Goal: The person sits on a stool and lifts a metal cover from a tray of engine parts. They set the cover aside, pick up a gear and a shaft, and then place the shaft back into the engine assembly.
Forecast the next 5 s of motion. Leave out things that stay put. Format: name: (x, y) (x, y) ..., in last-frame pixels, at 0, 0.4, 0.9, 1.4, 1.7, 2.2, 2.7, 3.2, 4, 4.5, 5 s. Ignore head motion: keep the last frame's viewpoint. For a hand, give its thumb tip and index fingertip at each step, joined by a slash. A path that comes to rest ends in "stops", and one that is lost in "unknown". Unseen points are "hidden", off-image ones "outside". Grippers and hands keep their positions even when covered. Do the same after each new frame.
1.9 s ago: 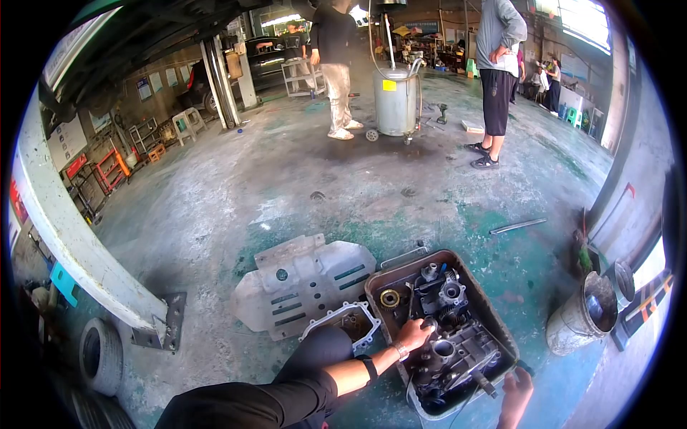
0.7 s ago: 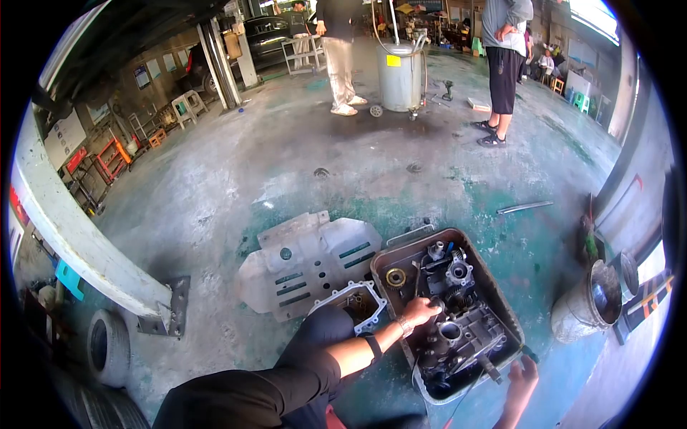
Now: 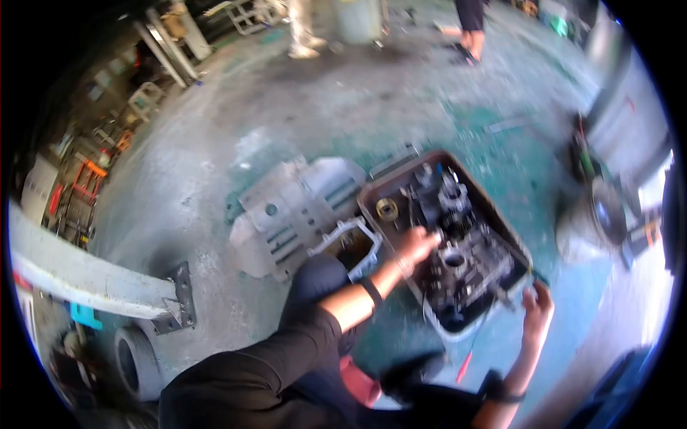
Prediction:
left hand: (440, 236)/(430, 241) (440, 233)/(438, 237) (440, 230)/(438, 241) (434, 226)/(439, 242) (432, 222)/(441, 234) (442, 229)/(443, 233) (440, 230)/(441, 235) (445, 240)/(442, 239) (422, 230)/(418, 224) (440, 243)/(431, 234) (440, 245)/(431, 230)

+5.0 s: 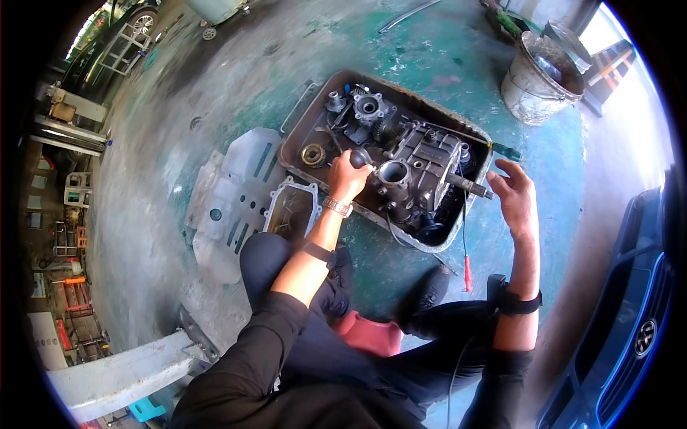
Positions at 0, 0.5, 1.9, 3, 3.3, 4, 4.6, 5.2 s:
gray metal gearbox housing with shaft and lever: (413, 174) (414, 173) (421, 176) (428, 175) (430, 174) (429, 178) (417, 179) (400, 182)
left hand: (370, 164)/(355, 154) (370, 154)/(356, 156) (393, 162)/(384, 148) (410, 190)/(399, 160) (411, 186)/(399, 161) (407, 182)/(394, 155) (408, 186)/(396, 172) (384, 183)/(377, 181)
right hand: (491, 172)/(498, 158) (490, 185)/(502, 177) (463, 212)/(473, 204) (456, 210)/(482, 194) (457, 212)/(482, 194) (458, 213)/(487, 191) (411, 193)/(420, 155) (384, 190)/(378, 156)

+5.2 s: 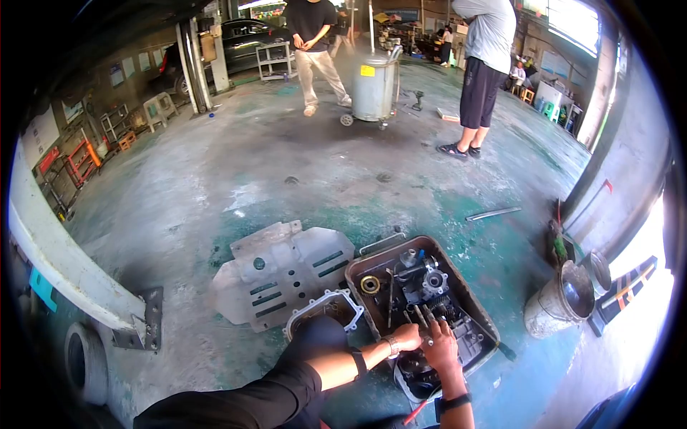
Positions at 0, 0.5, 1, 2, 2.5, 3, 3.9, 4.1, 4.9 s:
gray metal gearbox housing with shaft and lever: (435, 341) (435, 343) (434, 344) hidden hidden hidden (425, 330) stops

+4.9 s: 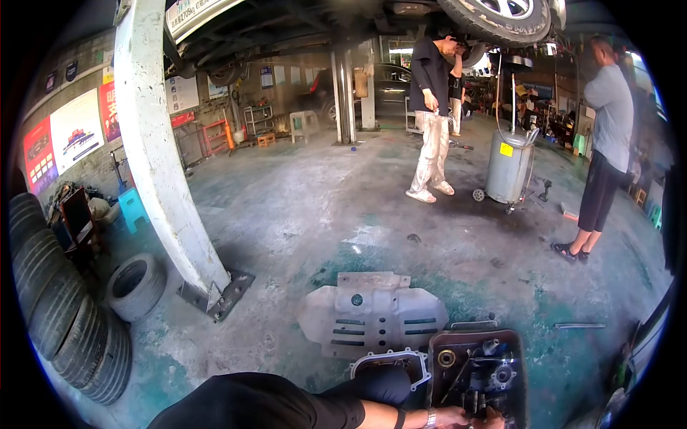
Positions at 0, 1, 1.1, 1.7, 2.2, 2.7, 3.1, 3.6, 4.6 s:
gray metal gearbox housing with shaft and lever: (474, 416) (481, 425) stops
left hand: (468, 421)/(468, 420) (466, 408)/(468, 408) (469, 403)/(471, 401) (471, 401)/(472, 400) (465, 409)/(463, 415) (469, 425)/outside outside (490, 417)/(483, 424) (484, 404)/(478, 401)
right hand: (480, 418)/(485, 411) (489, 426)/(505, 414) (492, 428)/(508, 417) outside/(510, 428) outside outside outside stops

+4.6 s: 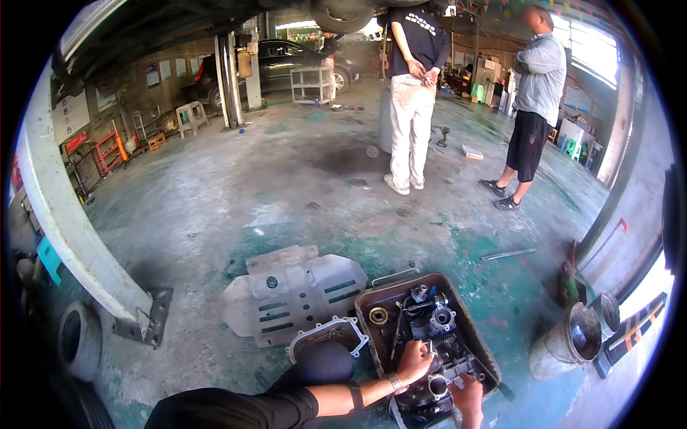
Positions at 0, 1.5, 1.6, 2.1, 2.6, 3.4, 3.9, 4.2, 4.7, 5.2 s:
left hand: (431, 352)/(424, 351) (428, 344)/(432, 337) stops

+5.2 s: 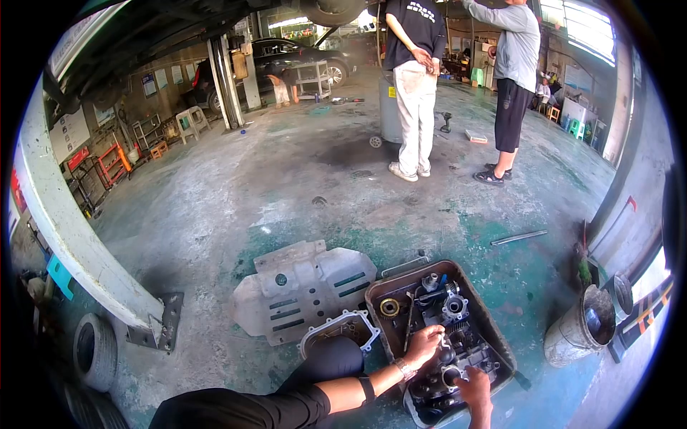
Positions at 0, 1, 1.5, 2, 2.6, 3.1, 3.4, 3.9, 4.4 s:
left hand: (441, 332)/(444, 327) (442, 331)/(444, 327) (441, 331)/(444, 327) (442, 330)/(445, 326) (446, 334)/(449, 330) (444, 332)/(447, 329) (446, 332)/(447, 329) (445, 334)/(443, 335) (429, 361)/(426, 367)

